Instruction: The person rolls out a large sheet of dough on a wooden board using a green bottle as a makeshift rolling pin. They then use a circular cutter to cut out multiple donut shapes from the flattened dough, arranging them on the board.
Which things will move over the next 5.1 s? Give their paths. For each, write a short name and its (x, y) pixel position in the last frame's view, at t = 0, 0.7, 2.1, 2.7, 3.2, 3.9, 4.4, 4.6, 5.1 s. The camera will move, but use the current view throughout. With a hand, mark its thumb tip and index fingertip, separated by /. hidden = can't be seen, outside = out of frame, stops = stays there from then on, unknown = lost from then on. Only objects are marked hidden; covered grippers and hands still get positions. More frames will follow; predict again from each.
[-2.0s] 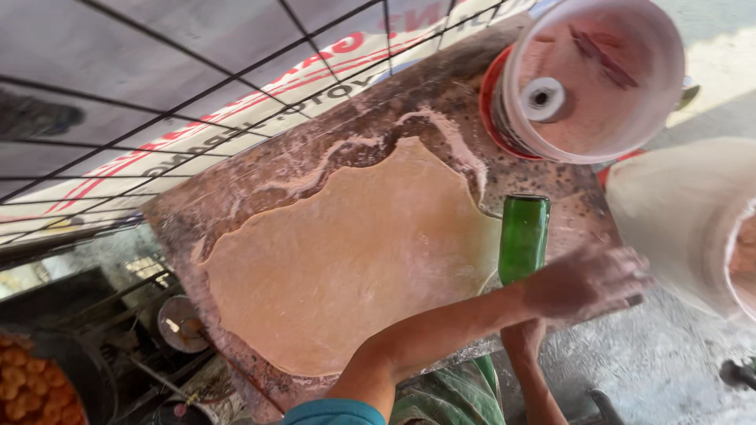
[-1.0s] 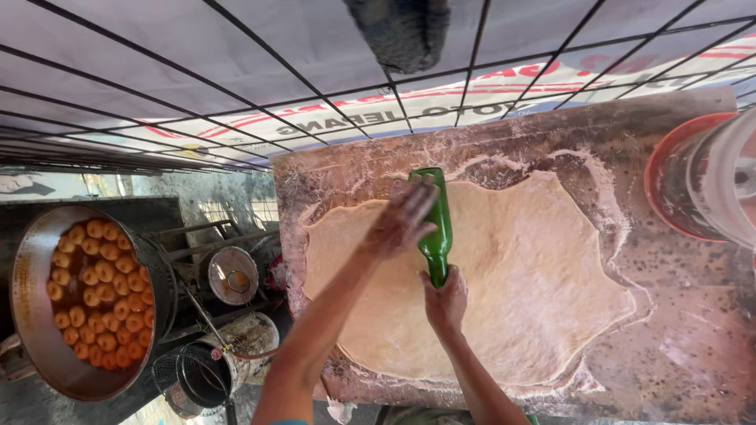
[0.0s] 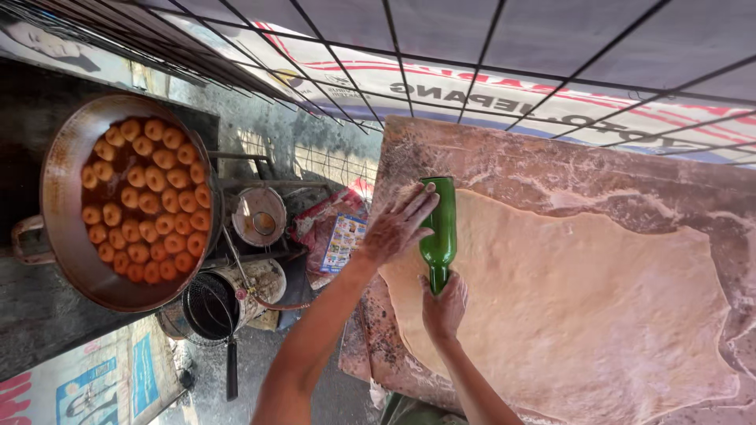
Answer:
green glass bottle: (438, 233) (438, 256) (497, 391) (579, 409) outside outside (742, 320) (753, 302) (616, 240)
large dough sheet: (567, 309) (560, 299) (535, 288) (546, 287) (571, 293) (547, 294) (530, 293) (539, 291) (511, 301)
left hand: (439, 235)/(448, 202) (445, 213)/(447, 180) (498, 371)/(498, 356) (568, 415)/(587, 390) outside/(748, 405) outside outside outside (608, 219)/(604, 190)
right hand: (425, 279)/(447, 275) (462, 287)/(476, 267) outside/(529, 408) outside outside (737, 417)/outside (738, 359)/outside (726, 341)/(755, 346) (632, 262)/(652, 245)

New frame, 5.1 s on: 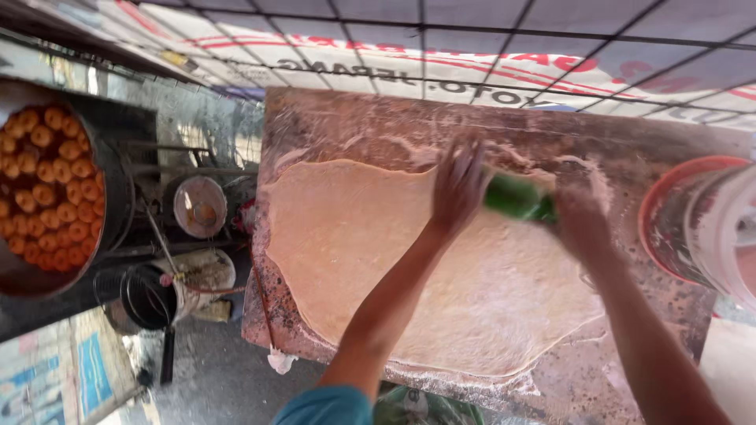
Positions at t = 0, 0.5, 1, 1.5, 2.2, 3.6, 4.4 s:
green glass bottle: (510, 196) (404, 263) (406, 135) (363, 136) (336, 114) (680, 228) (699, 217)
large dough sheet: (431, 266) (435, 251) (414, 252) (408, 245) (407, 238) (452, 247) (464, 259)
left hand: (493, 172)/(482, 141) (392, 290)/(386, 263) (366, 115)/(359, 98) (327, 108)/(325, 97) (302, 79)/(302, 76) (703, 191)/(718, 164) (497, 318)/(473, 267)
right hand: (536, 221)/(555, 203) (446, 292)/(456, 267) (453, 168)/(465, 147) (406, 153)/(407, 123) (384, 143)/(396, 118) (631, 264)/(666, 257) (673, 311)/(717, 298)

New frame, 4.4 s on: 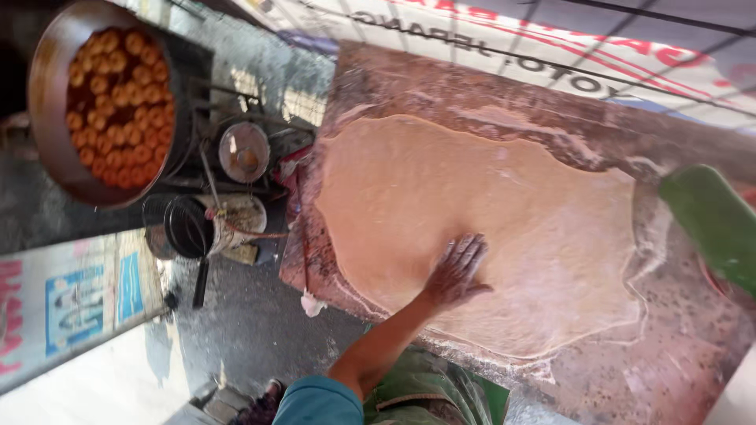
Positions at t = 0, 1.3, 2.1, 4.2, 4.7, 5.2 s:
large dough sheet: (478, 230) (453, 210) (439, 208) (465, 242) (437, 225) (453, 222)
left hand: (502, 290)/(485, 239) (441, 128)/(443, 121) (391, 198)/(385, 170) (333, 264)/(332, 257) (319, 224)/(320, 213) (319, 218)/(318, 214)
right hand: (679, 299)/(723, 291) (460, 144)/(475, 115) (450, 232)/(471, 212) unknown

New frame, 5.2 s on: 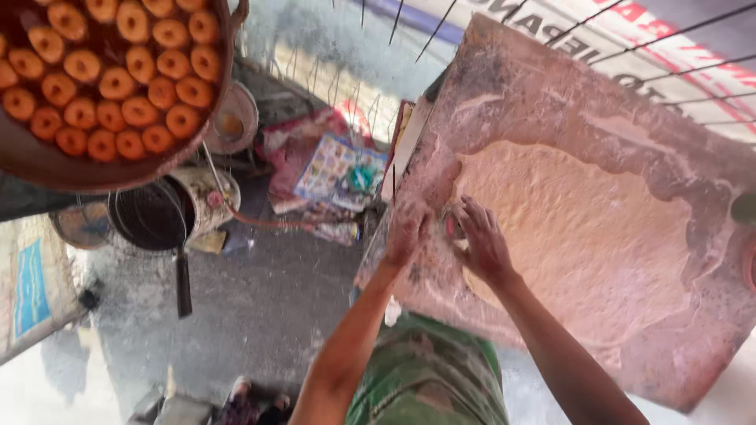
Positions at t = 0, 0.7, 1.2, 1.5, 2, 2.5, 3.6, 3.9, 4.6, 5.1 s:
round metal donut cutter: (458, 226) (467, 183) (503, 139) (502, 126) (501, 196) (508, 221) (501, 215) (497, 227) (508, 189) (523, 136)
raw dough ring: hidden (481, 178) (481, 178) (481, 178) (481, 178) (475, 205) (464, 209) hidden hidden hidden
left hand: (429, 210)/(430, 205) (447, 160)/(443, 159) (477, 136)/(478, 130) (453, 138)/(454, 139) (467, 183)/(473, 181) (452, 211)/(448, 212) (474, 221)/(479, 213) (470, 189)/(467, 187) (461, 191)/(462, 190) (495, 170)/(489, 161)
right hand: (451, 226)/(456, 198) (458, 184)/(467, 153) (486, 120)/(496, 109) (490, 157)/(512, 123) (480, 207)/(504, 176) (485, 231)/(509, 206) (485, 209)/(511, 191) (477, 228)/(493, 200) (490, 203)/(505, 173) (502, 162)/(514, 140)

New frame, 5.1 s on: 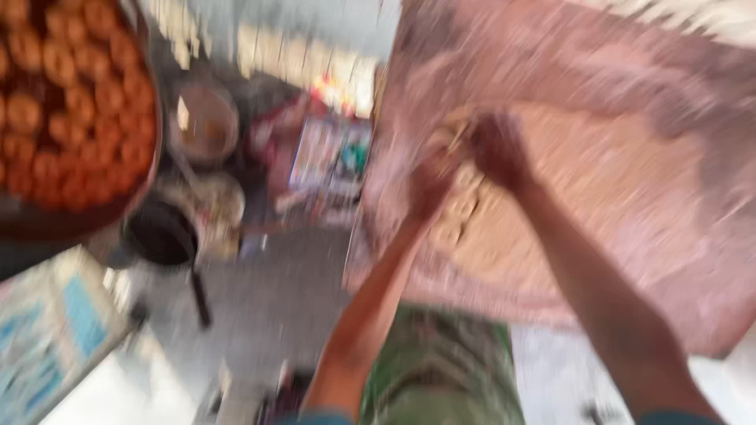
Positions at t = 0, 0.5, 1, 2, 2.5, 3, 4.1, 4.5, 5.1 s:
round metal donut cutter: (478, 136) (489, 182) (484, 223) (623, 312) (719, 285) stops
handful of dough scraps: hidden hidden (447, 207) (405, 298) outside outside hidden hidden hidden
raw dough ring: (433, 162) (425, 165) (420, 140) stops
left hand: (460, 173)/(453, 164) (462, 166)/(462, 167) (452, 202)/(456, 199) (424, 292)/(421, 291) outside outside (407, 291)/(400, 283) (354, 209)/(351, 194) (382, 237)/(383, 225)
right hand: (468, 162)/(475, 138) (482, 194)/(505, 157) (471, 231)/(496, 198) (625, 319)/(676, 316) (750, 373)/outside outside outside (695, 266)/(682, 255) (582, 170)/(577, 158)

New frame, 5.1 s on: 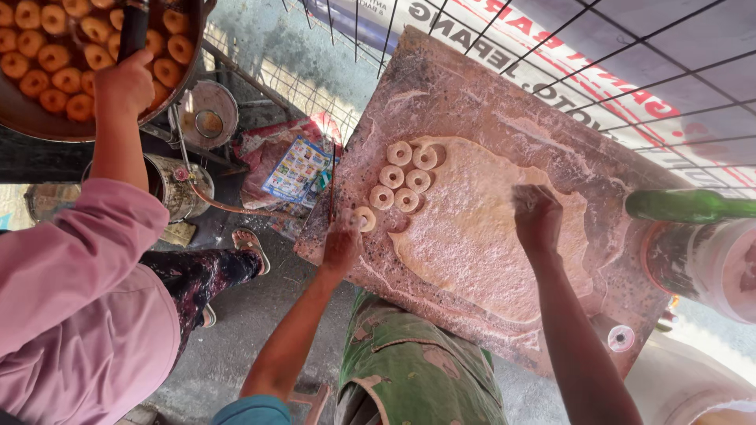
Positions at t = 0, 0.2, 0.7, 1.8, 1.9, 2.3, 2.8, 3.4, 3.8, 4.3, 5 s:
round metal donut cutter: (618, 336) (618, 336) (618, 336) (513, 260) (514, 265) (491, 276) (425, 225) (421, 210) (433, 190) (452, 168) (455, 137)
left hand: (359, 229)/(362, 219) (390, 235)/(392, 230) (445, 213)/(440, 204) (449, 239)/(445, 199) (456, 238)/(446, 193) (479, 170)/(465, 127) (401, 188)/(402, 185) (401, 188)/(405, 178) (406, 186)/(403, 183) (430, 166)/(429, 165) (432, 148)/(433, 143)
right hand: (521, 197)/(519, 188) (557, 225)/(562, 222) (499, 267)/(510, 246) (509, 262)/(534, 242) (510, 267)/(538, 247) (484, 267)/(513, 250) (415, 226)/(436, 198) (413, 222)/(424, 195) (414, 179)/(422, 165) (443, 165)/(458, 149) (439, 133)/(457, 118)

